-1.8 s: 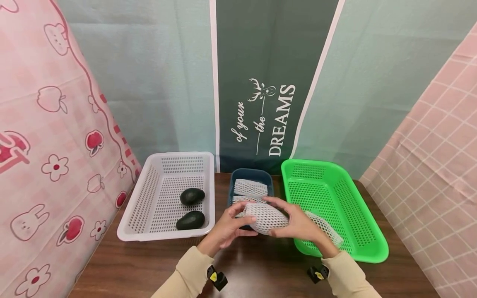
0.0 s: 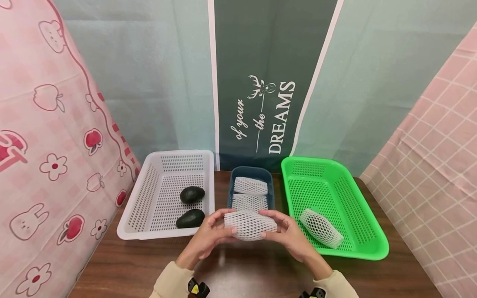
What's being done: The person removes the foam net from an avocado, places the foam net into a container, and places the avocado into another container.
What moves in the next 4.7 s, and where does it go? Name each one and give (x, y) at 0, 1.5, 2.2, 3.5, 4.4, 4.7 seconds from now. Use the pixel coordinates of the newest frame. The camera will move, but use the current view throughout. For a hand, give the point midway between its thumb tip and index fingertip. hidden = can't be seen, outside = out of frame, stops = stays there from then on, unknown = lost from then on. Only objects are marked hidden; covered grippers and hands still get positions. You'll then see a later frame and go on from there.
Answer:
dark green avocado: (249, 225) (247, 248) (247, 249) (246, 249) (242, 251) (241, 251)
white foam net: (250, 225) (248, 248) (248, 249) stops
left hand: (240, 223) (240, 248) (240, 248) (237, 250) stops
right hand: (265, 226) (263, 248) (263, 250) (267, 249) stops

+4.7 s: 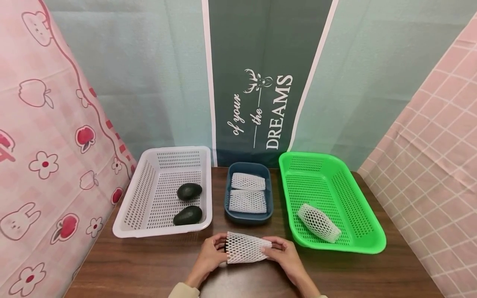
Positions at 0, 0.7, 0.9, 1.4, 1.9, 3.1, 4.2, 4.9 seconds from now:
dark green avocado: (239, 248) (234, 245) (233, 246) (225, 252) (218, 256) (168, 209) (165, 200) (165, 204)
white foam net: (247, 248) (250, 245) (250, 246) (253, 246) (259, 229) (252, 199) (242, 194) (243, 194)
left hand: (235, 249) (231, 247) (232, 248) (226, 254) (217, 260) (170, 212) (171, 202) (171, 207)
right hand: (267, 248) (271, 248) (267, 248) (271, 244) (274, 229) (266, 199) (254, 191) (250, 192)

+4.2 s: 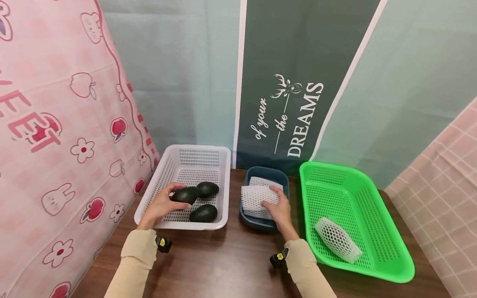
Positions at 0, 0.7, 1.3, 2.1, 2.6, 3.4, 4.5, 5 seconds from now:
dark green avocado: (185, 196) (185, 200) (183, 209) stops
left hand: (190, 198) (189, 203) (188, 213) (185, 210) (186, 208) (193, 194) (210, 182) (221, 186)
right hand: (271, 196) (267, 197) (264, 199) (263, 200) (264, 197) (271, 194) (295, 198) (306, 201)

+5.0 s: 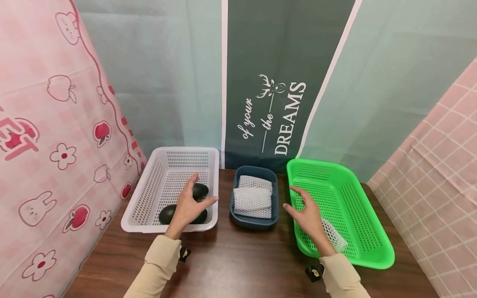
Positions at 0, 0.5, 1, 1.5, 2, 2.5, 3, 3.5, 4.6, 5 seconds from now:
left hand: (209, 186) (221, 189) (230, 192) (240, 194) (250, 199) (262, 205) (273, 215) (288, 221) (309, 230) (311, 230)
right hand: (294, 197) (304, 200) (312, 205) (319, 207) (326, 210) (327, 213) (326, 219) (327, 224) (331, 227) (330, 229)

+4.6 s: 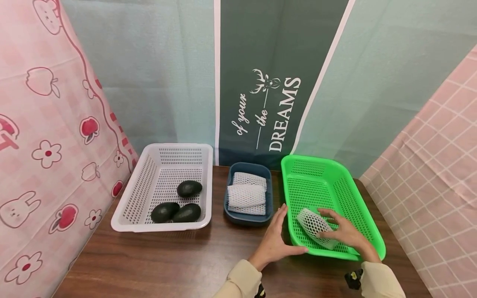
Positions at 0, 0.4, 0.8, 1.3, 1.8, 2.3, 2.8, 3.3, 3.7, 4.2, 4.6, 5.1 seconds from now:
avocado in white foam net: (317, 228) (317, 228) (317, 228) (317, 228) (317, 229) (318, 229) (320, 227) (322, 224) (323, 222) (323, 218) (316, 215) (307, 216)
left hand: (303, 227) (305, 227) (304, 226) (303, 225) (302, 226) (303, 227) (303, 226) (305, 226) (299, 219) (292, 211) stops

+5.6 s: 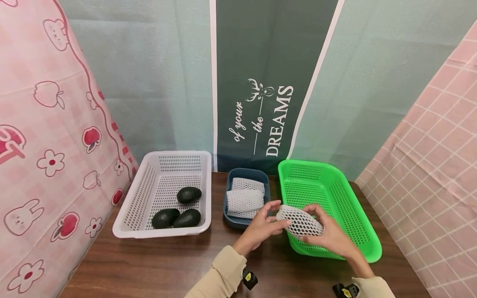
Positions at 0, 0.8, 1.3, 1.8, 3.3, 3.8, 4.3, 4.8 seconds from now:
avocado in white foam net: (300, 223) (294, 228) (286, 223) (277, 218) (253, 230) (248, 239) (246, 245) (244, 247)
left hand: (291, 213) (291, 218) (282, 214) (272, 210) (247, 226) (243, 235) (240, 241) (238, 243)
right hand: (308, 227) (300, 231) (301, 224) (297, 221) (273, 234) (268, 242) (265, 248) (263, 249)

